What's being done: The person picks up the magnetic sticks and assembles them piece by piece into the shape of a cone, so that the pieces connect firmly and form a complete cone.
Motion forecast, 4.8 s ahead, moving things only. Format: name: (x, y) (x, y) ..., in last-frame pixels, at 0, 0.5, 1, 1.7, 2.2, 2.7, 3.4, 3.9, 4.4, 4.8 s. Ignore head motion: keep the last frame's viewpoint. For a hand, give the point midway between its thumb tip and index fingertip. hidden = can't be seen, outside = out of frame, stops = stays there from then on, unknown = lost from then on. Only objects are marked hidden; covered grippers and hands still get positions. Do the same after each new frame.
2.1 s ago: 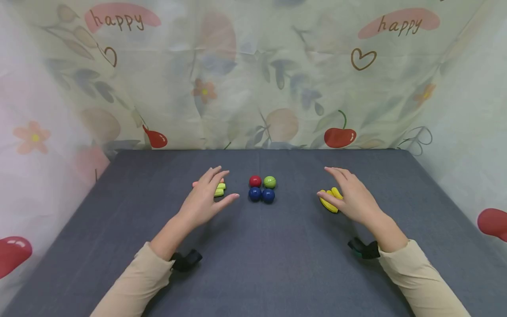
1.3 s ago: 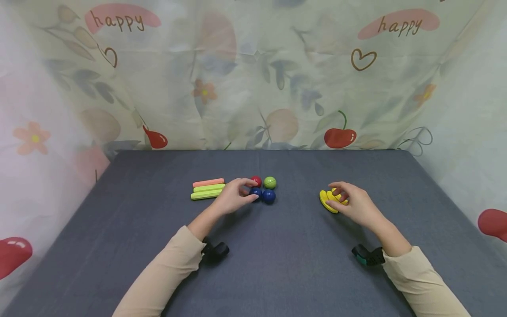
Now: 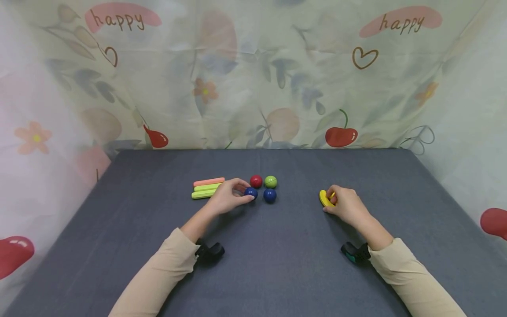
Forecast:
blue magnetic ball: (250, 194) (250, 197) (253, 204) (258, 212) (263, 217) (267, 223) (274, 225) (281, 225) (283, 229) (280, 238)
curved yellow magnetic stick: (326, 202) (316, 198) (294, 205) (281, 214) (281, 229) (280, 242) (277, 249) (273, 243) (263, 233) (260, 236)
left hand: (252, 192) (249, 195) (253, 201) (259, 208) (264, 212) (267, 217) (268, 215) (267, 241) (257, 227) (257, 224)
right hand: (322, 202) (314, 198) (295, 205) (282, 212) (278, 223) (275, 231) (273, 224) (277, 221) (283, 227) (282, 236)

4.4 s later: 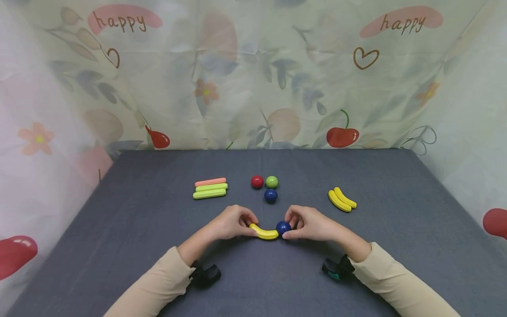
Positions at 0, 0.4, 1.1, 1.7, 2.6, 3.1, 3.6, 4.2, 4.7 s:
blue magnetic ball: (284, 229) (281, 238) (279, 243) (279, 243) (279, 243) (279, 243) (279, 243) (279, 243) (287, 242)
curved yellow magnetic stick: (264, 233) (261, 236) (260, 238) (259, 239) (260, 239) (260, 239) (260, 239) (260, 239) (267, 245)
curved yellow magnetic stick: (338, 203) (338, 203) (336, 201) (335, 200) (331, 200) (310, 208) (293, 220) (289, 224) (288, 222)
right hand: (284, 227) (283, 236) (318, 200) (330, 200) (326, 200) (308, 204) (292, 215) (285, 218) (282, 219)

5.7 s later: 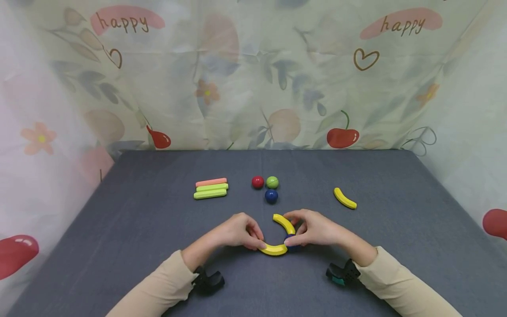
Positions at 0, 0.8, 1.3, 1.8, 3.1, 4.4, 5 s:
blue magnetic ball: (272, 195) (272, 195) (272, 196) (271, 196) (265, 217) (267, 216) (271, 213)
left hand: (263, 241) (263, 217) (267, 193) (270, 194) (263, 215) (263, 242) (259, 239)
right hand: (283, 226) (287, 229) (287, 229) (287, 229) (287, 229) (284, 225) (279, 215)

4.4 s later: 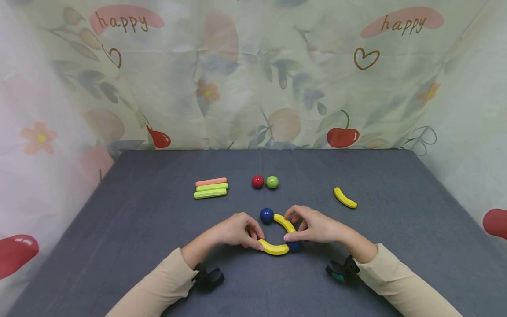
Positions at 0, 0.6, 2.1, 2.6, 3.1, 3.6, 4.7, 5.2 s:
blue magnetic ball: (295, 245) (290, 246) (260, 253) (253, 249) stops
blue magnetic ball: (267, 216) (271, 213) (294, 236) (292, 241) stops
curved yellow magnetic stick: (273, 249) (269, 248) (254, 235) (253, 227) stops
curved yellow magnetic stick: (287, 224) (288, 224) (282, 255) (274, 257) stops
curved yellow magnetic stick: (344, 199) (344, 199) (344, 199) (344, 199) (343, 199) (343, 200) (308, 215) (300, 222)
left hand: (263, 242) (259, 239) (259, 222) (257, 224) stops
right hand: (284, 225) (279, 215) (292, 233) (291, 239) (312, 208) (334, 193) (305, 209) (298, 214)

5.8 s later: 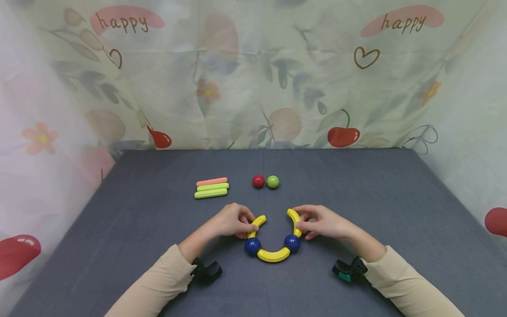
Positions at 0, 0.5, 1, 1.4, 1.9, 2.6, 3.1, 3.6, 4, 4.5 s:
blue magnetic ball: (253, 247) (253, 247) (256, 248) (265, 253) (274, 255) stops
blue magnetic ball: (292, 243) (293, 244) (293, 239) (297, 233) (300, 229) stops
red magnetic ball: (258, 181) (258, 181) (258, 181) (258, 181) (258, 181) (258, 181) (258, 182) (258, 187) (259, 209) (262, 218)
curved yellow magnetic stick: (254, 225) (255, 226) (254, 227) (254, 234) (258, 242) stops
curved yellow magnetic stick: (274, 256) (274, 257) (278, 255) (288, 253) (297, 251) stops
curved yellow magnetic stick: (296, 221) (290, 222) (289, 220) (285, 217) stops
left hand: (257, 224) (257, 224) (257, 225) (254, 229) (255, 235) (255, 189) (258, 178) (258, 185) (258, 206) (261, 215)
right hand: (292, 215) (286, 221) (286, 224) (289, 222) stops

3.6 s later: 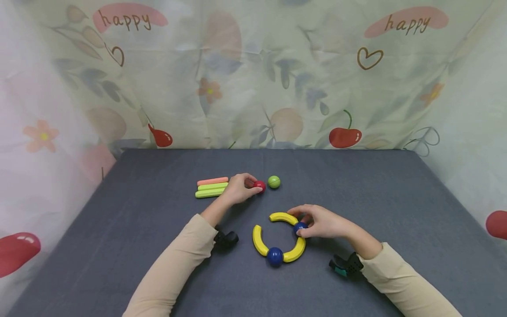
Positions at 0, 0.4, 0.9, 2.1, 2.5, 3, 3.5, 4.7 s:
blue magnetic ball: (275, 256) (275, 256) (274, 255) (275, 258) (275, 257) (274, 257) (272, 251) (273, 244)
blue magnetic ball: (301, 230) (301, 229) (301, 229) (300, 231) (302, 231) (301, 231) (295, 222) (289, 213)
red magnetic ball: (259, 187) (260, 209) (263, 218) (266, 220) (265, 220) (265, 219) (259, 216) (254, 213)
curved yellow magnetic stick: (298, 252) (297, 251) (297, 251) (297, 252) (298, 252) (296, 251) (293, 245) (290, 235)
curved yellow magnetic stick: (284, 217) (284, 216) (284, 217) (285, 216) (284, 216) (284, 215) (278, 211) (271, 207)
left hand: (259, 186) (259, 206) (262, 216) (266, 217) (265, 217) (264, 216) (259, 213) (255, 213)

